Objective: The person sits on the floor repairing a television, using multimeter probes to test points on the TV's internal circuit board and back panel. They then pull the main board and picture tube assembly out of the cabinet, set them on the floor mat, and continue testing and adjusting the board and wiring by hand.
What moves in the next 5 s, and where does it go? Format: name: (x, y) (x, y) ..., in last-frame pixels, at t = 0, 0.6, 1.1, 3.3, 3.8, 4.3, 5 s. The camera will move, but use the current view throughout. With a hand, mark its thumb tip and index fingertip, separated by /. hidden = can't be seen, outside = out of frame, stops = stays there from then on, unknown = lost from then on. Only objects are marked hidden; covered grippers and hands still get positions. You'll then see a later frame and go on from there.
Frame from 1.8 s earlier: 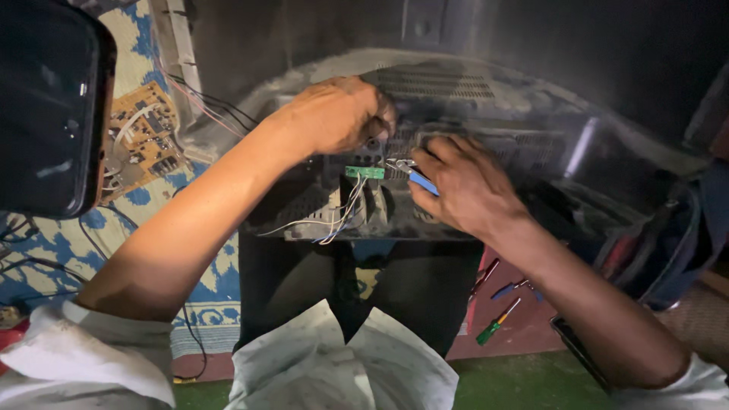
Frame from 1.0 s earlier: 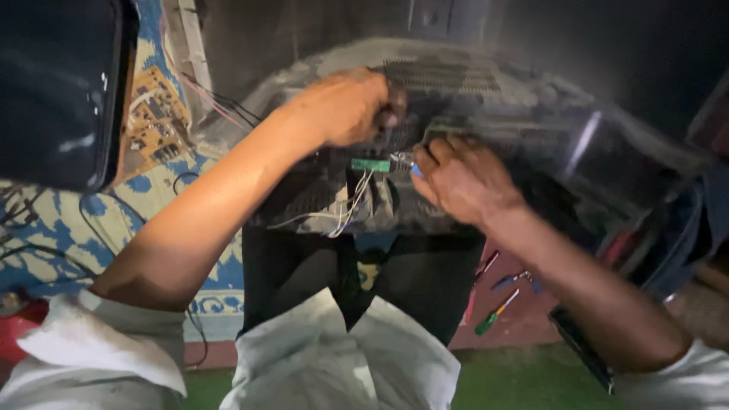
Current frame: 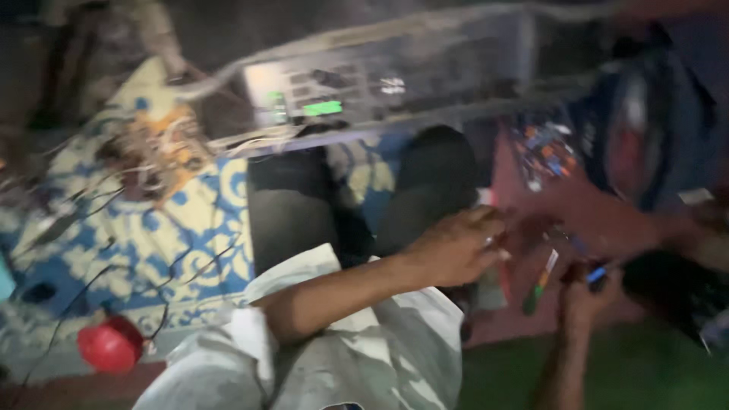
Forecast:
blue-handled wire cutters: (597, 274) (539, 238) hidden hidden (550, 245) stops
black plastic TV back cover: (399, 57) (405, 19) outside outside outside outside outside
left hand: (491, 254)/(499, 217) (328, 146)/(256, 146) (323, 151)/(285, 143) (207, 368)/(206, 373) (265, 259)/(285, 251) (276, 296)/(287, 293) (245, 298)/(249, 296)
right hand: (580, 258)/(586, 257) (561, 214)/(570, 212) (226, 75)/(222, 40) (487, 156)/(510, 153) (446, 215)/(454, 209) (396, 132)/(397, 123) (274, 180)/(260, 154)

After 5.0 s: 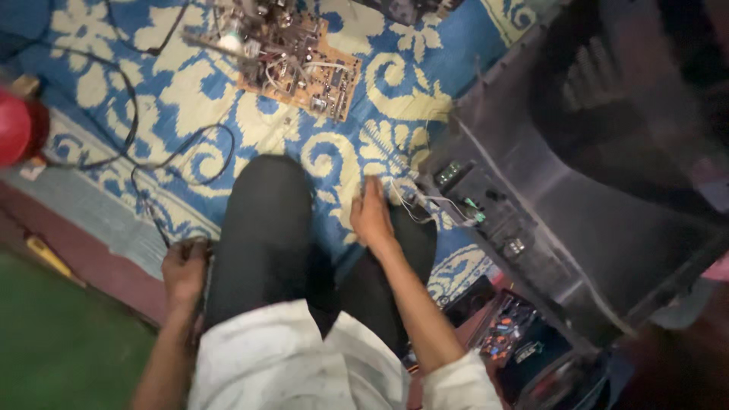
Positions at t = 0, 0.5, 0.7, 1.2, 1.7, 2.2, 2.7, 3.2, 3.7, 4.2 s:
white wires with small green board: (439, 205) (439, 205) (419, 211) (440, 131) stops
thin white speaker wire: hidden hidden hidden (390, 108) (385, 99) (384, 75) (381, 65) (371, 47) (386, 40) (390, 53)
left hand: (206, 238)/(206, 236) (262, 196)/(265, 186) (295, 175)/(296, 151) (315, 127)/(321, 119) (322, 132)/(310, 98) (297, 117)/(302, 113) (303, 116)/(303, 118) (304, 101)/(308, 106) (238, 105)/(190, 64) (232, 103)/(189, 62)
right hand: (353, 191)/(366, 164) (387, 152)/(391, 147) (351, 136)/(355, 132) (314, 116)/(325, 93) (327, 109)/(322, 100) (309, 108)/(302, 103) (311, 122)/(321, 116) (308, 96)/(306, 90) (299, 32)/(304, 26) (312, 59)/(313, 64)

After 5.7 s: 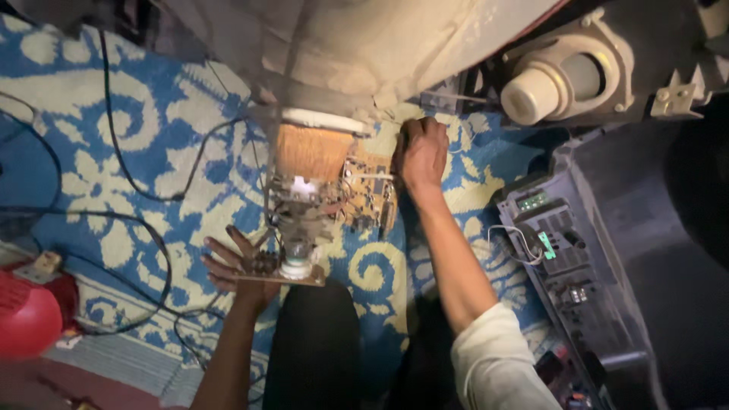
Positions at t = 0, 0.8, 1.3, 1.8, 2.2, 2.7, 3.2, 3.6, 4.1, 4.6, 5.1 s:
thin white speaker wire: (458, 137) (453, 111) (440, 112) (439, 111) (435, 110) (439, 117) (433, 123) (439, 122) (437, 121) (438, 121) hidden
left hand: (296, 247)/(228, 212) (299, 242)/(224, 208) (293, 242)/(223, 208) (287, 233)/(223, 202) (257, 219)/(209, 195) (238, 223)/(207, 191) (273, 232)/(226, 200) (264, 228)/(220, 203) (221, 210)/(201, 188) (297, 238)/(219, 208) (285, 230)/(217, 202)
right hand: (399, 130)/(405, 120) (372, 101)/(382, 68) (379, 88)/(403, 63) (371, 121)/(381, 108) (355, 124)/(362, 110) (366, 142)/(351, 122) (371, 132)/(369, 134) (367, 130)/(372, 138) (363, 134)/(363, 127) (383, 113)/(364, 111) (409, 106)/(390, 101)

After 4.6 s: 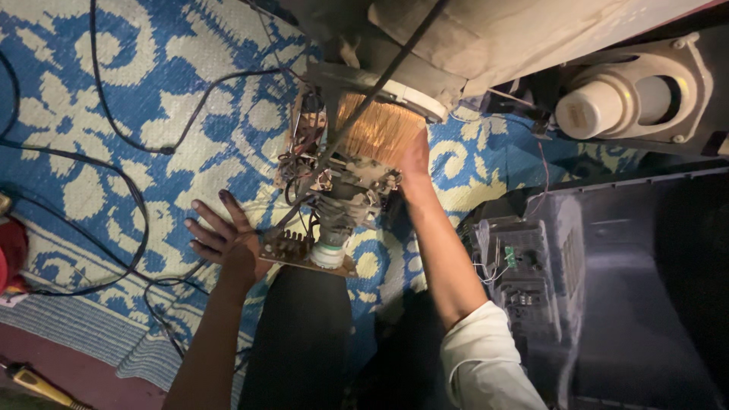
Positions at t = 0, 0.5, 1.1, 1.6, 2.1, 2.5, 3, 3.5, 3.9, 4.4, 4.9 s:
white wires with small green board: (490, 271) (490, 271) (490, 271) (490, 271) (490, 271) (493, 283) (458, 288) (459, 329) (511, 390) (528, 349) (549, 330)
left hand: (297, 216)/(215, 171) (284, 206)/(215, 165) (272, 200)/(206, 158) (310, 242)/(249, 180) (438, 299)/(448, 262) (507, 303)/(502, 291) (432, 338)/(424, 317) (405, 394)/(427, 375) outside (604, 372)/(603, 374) (582, 358)/(585, 355)
right hand: (410, 99)/(388, 92) (439, 97)/(417, 87) (419, 102)/(389, 88) (403, 174)/(420, 157) (464, 320)/(463, 313) (472, 338)/(471, 330) (454, 318)/(439, 296) (429, 376)/(415, 369) outside (496, 381)/(496, 379) (583, 329)/(589, 321)

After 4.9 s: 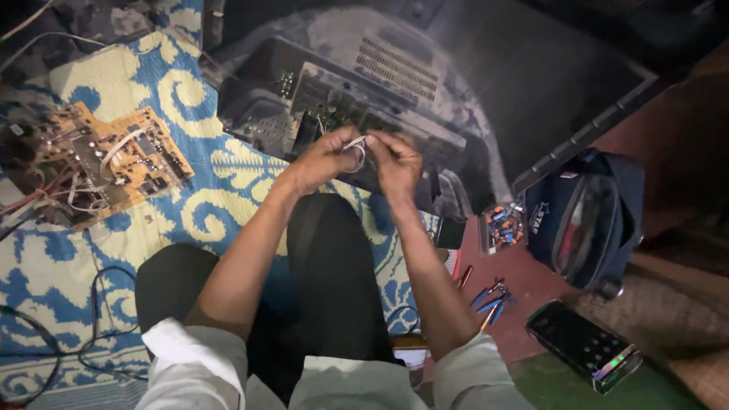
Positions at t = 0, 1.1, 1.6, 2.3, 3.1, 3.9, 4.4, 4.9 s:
white wires with small green board: (357, 148) (358, 147) (340, 196) (257, 216) (192, 165) (199, 143) (190, 148) (176, 155)
left hand: (374, 151)/(375, 146) (368, 133)/(372, 121) (359, 126)/(346, 159) (194, 170)/(228, 168) (139, 190)/(144, 186) (138, 182)/(156, 187) (169, 183)/(141, 172) (153, 178)/(129, 179)
right hand: (360, 123)/(363, 111) (369, 154)/(366, 135) (377, 236)/(363, 214) (225, 275)/(224, 271) (144, 194)/(146, 189) (144, 172)/(137, 160) (135, 158)/(135, 159) (135, 162)/(128, 160)

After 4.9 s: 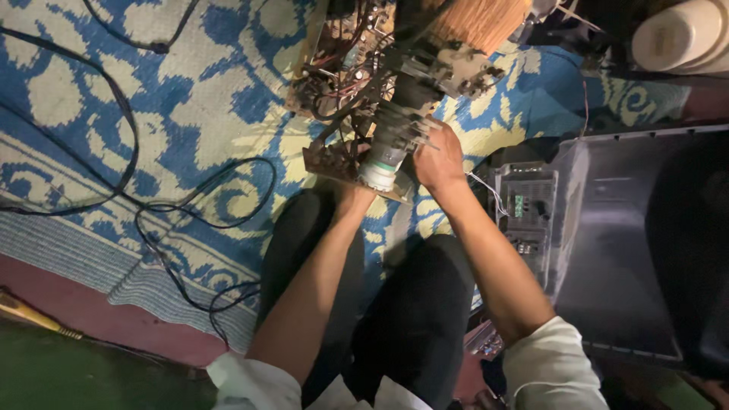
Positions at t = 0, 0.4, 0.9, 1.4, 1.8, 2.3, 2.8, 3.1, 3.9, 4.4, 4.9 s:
black plastic TV back cover: (621, 241) (621, 241) (621, 241) (621, 241) (621, 241) (621, 241) (621, 241) (621, 241) (638, 274) (651, 226) (651, 226)
white wires with small green board: (481, 184) (485, 185) (485, 186) (487, 183) (489, 180) (494, 164) (493, 160) (504, 167) (492, 141) stops
left hand: (406, 152)/(377, 126) (410, 153)/(388, 124) (409, 152)/(384, 124) (406, 155)/(389, 130) (396, 150)/(387, 139) (403, 151)/(390, 131) (387, 146)/(383, 138) (395, 153)/(394, 151) (532, 300)/(533, 281) (459, 269)/(453, 247) (321, 134)/(273, 22)
right hand: (414, 132)/(405, 120) (411, 129)/(399, 112) (409, 127)/(403, 114) (422, 121)/(407, 111) (410, 139)/(409, 129) (410, 138)/(405, 125) (413, 131)/(408, 133) (423, 144)/(424, 135) outside (421, 401)/(419, 382) (406, 113)/(419, 106)

